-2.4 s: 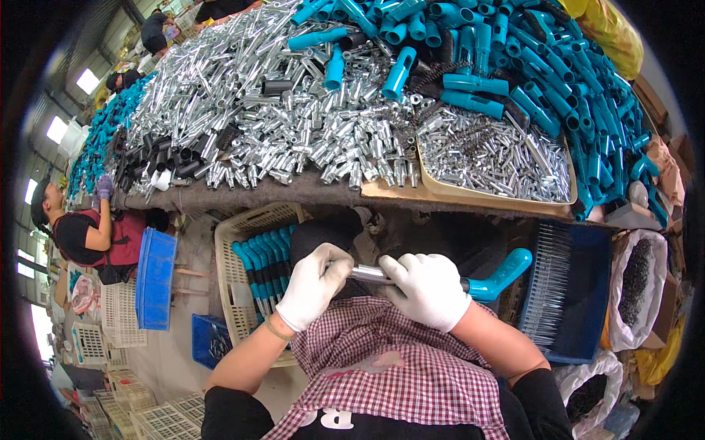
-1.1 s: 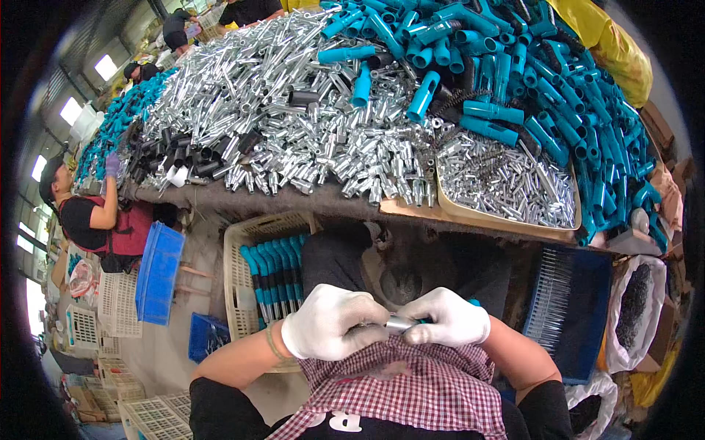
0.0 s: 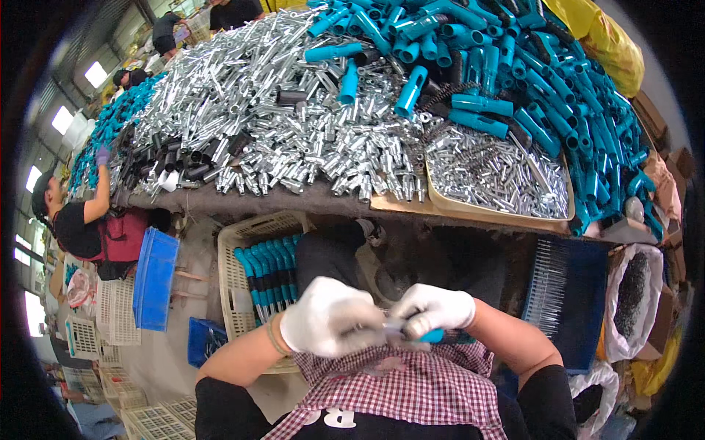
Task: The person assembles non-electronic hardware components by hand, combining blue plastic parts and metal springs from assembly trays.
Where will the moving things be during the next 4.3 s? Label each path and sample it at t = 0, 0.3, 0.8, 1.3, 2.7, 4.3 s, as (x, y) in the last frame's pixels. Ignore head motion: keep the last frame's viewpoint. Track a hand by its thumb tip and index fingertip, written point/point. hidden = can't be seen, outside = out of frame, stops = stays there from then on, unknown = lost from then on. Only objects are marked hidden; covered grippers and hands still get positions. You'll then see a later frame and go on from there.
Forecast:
teal-handled tool with metal barrel: (424, 333) (413, 316) (414, 297) (403, 297) (400, 280) (402, 277)
left hand: (377, 335)/(377, 318) (355, 295)/(356, 267) (359, 275)/(354, 273) (373, 301)/(365, 291) (327, 230)/(343, 261) (331, 243)/(323, 240)
right hand: (405, 334)/(396, 341) (393, 310)/(385, 320) (383, 307)/(389, 289) (386, 321)/(383, 306) (360, 282)/(368, 258) (375, 285)/(381, 263)

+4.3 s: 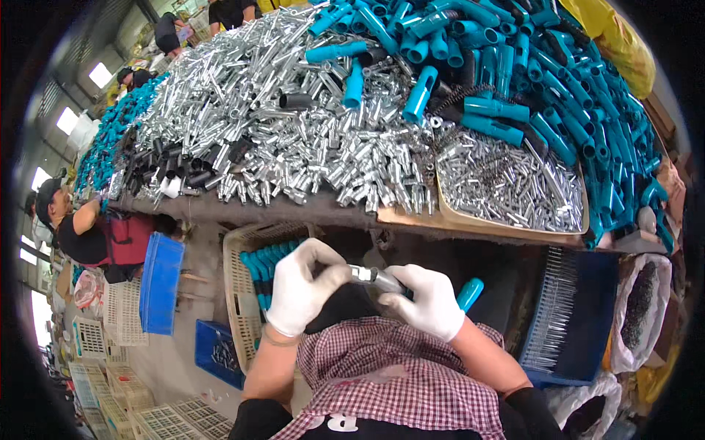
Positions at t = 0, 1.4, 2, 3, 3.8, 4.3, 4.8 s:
teal-handled tool with metal barrel: (410, 293) (420, 324) (414, 325) (413, 322) (413, 327) stops
left hand: (337, 257)/(329, 254) (383, 320)/(374, 309) (377, 340)/(379, 322) (379, 332)/(381, 307) (377, 342)/(384, 318) (378, 335)/(383, 306) (381, 349)/(385, 323)
right hand: (382, 301)/(389, 277) (396, 335)/(397, 314) (400, 345)/(401, 320) (396, 341)/(401, 316) (395, 345)/(400, 321) (395, 343)/(399, 319) (395, 349)/(397, 325)

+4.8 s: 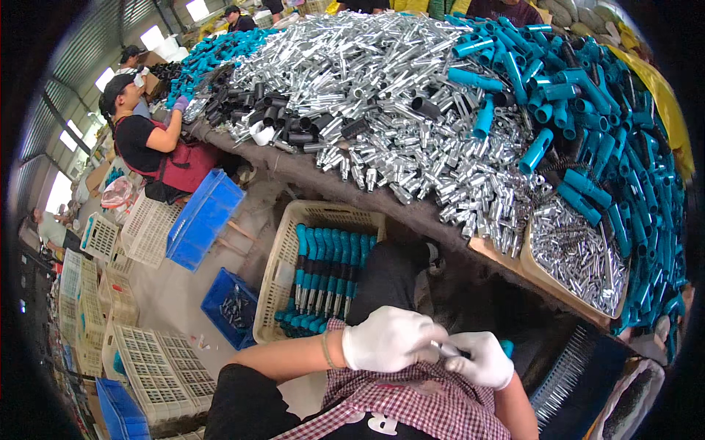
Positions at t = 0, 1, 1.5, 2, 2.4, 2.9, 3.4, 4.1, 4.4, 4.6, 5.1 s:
teal-handled tool with metal barrel: (463, 354) (432, 332) (442, 330) (442, 330) (458, 315) (444, 299) (441, 297) (290, 320) (298, 321) hidden hidden
black plastic sleeve: (426, 108) (426, 108) (426, 108) (426, 108) (426, 108) (426, 108) (426, 108) (426, 108) (426, 108) (426, 108) (388, 104)
left hand: (430, 361)/(443, 339) (423, 346)/(433, 321) (435, 343)/(442, 322) (444, 339)/(445, 319) (455, 325)/(451, 306) (449, 320)/(446, 313) (452, 322)/(447, 313) (328, 317)/(322, 307) (348, 319)/(343, 316) (358, 221)/(358, 206) (388, 106)/(385, 102)
right hand: (441, 365)/(443, 345) (426, 318)/(429, 317) (421, 320)/(422, 320) (421, 324)/(423, 322) (436, 324)/(432, 326) (453, 291)/(454, 285) (454, 293)/(454, 290) (456, 316)/(448, 312) (457, 319)/(450, 314) (470, 263)/(458, 256) (400, 108)/(402, 103)

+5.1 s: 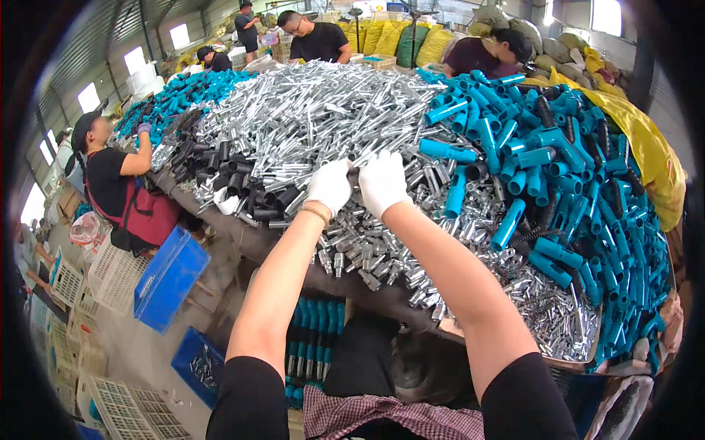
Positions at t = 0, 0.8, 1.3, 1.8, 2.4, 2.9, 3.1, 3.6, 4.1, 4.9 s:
black plastic sleeve: (355, 176) (380, 195) stops
slotted metal tube: hidden (416, 342) (428, 401) (419, 382) (395, 380) (401, 377) (400, 378) (419, 373) (449, 409) (442, 410)
dark coil spring: hidden hidden hidden hidden hidden hidden hidden (462, 384) (471, 408) (462, 391)
left hand: (354, 177)/(351, 171) (343, 319)/(345, 324) (421, 382)/(410, 384) (417, 398)/(403, 359) (399, 385)/(371, 340) (406, 387)/(384, 338) (403, 382)/(377, 336) (401, 366)/(386, 331) (438, 422)/(455, 400) (436, 419)/(444, 403)
right hand: (367, 180)/(369, 174) (460, 350)/(452, 336) (446, 411)/(426, 404) (492, 377)/(488, 364) (493, 212)/(493, 210) (485, 187)/(483, 186) (493, 180)/(492, 181) (485, 380)/(488, 362) (462, 414)/(461, 401) (516, 439)/(517, 439)

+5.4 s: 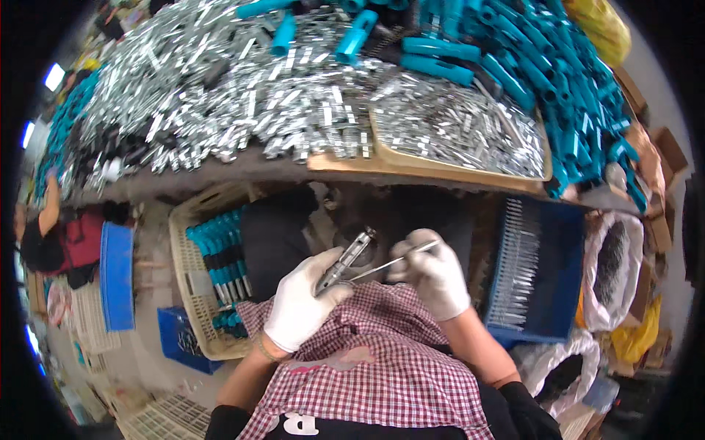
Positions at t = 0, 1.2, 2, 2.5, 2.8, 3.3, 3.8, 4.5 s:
slotted metal tube: (344, 262) (297, 269) (324, 290) (332, 289) (335, 298) (344, 288) (340, 279) (334, 263)
dark coil spring: (369, 232) (324, 236) (360, 271) hidden hidden hidden hidden hidden
thin metal rod: (394, 261) (341, 271) (381, 266) (384, 267) (376, 284) hidden hidden hidden
left hand: (344, 288)/(337, 252) (296, 286)/(292, 262) (326, 305)/(319, 280) (331, 305)/(327, 280) (334, 315)/(331, 292) (343, 304)/(342, 274) (341, 291)/(337, 269) (329, 277)/(327, 255)
right hand: (414, 251)/(409, 239) (347, 273)/(348, 263) (386, 271)/(387, 262) (377, 278)/(382, 264) (367, 298)/(374, 274) (383, 265)/(352, 261) (390, 260)/(344, 244) (565, 147)/(581, 144)

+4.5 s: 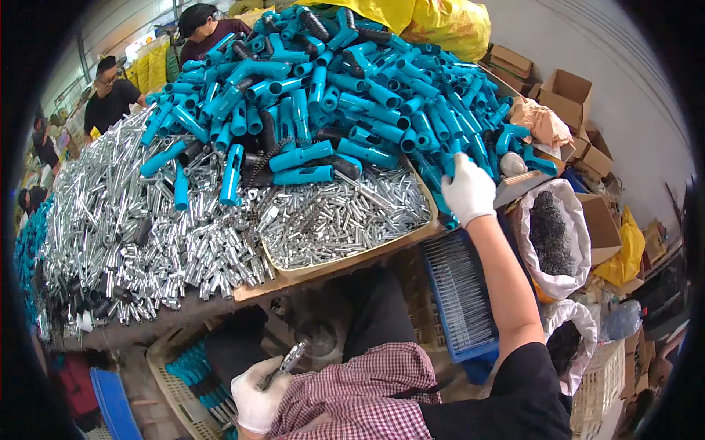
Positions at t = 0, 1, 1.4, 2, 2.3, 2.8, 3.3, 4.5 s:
slotted metal tube: (284, 365) (279, 394) (291, 405) (302, 377) (308, 362) (292, 367) hidden (298, 367)
slotted teal plastic sleeve: (452, 165) (331, 366) (315, 387) (312, 395) (309, 363) (290, 369) (284, 387) (297, 367)
left hand: (284, 377)/(277, 362) (283, 405)/(273, 387) (306, 413)/(293, 386) (331, 404)/(321, 378) (316, 383)/(298, 357) (299, 387)/(280, 364) (300, 390)/(282, 371) (296, 390)/(280, 364)
right hand: (445, 175)/(459, 163) (338, 383)/(326, 354) (323, 395)/(314, 373) (315, 393)/(296, 370) (287, 250)/(285, 247) (291, 331)/(286, 324) (300, 378)/(294, 370) (290, 244)/(296, 240)

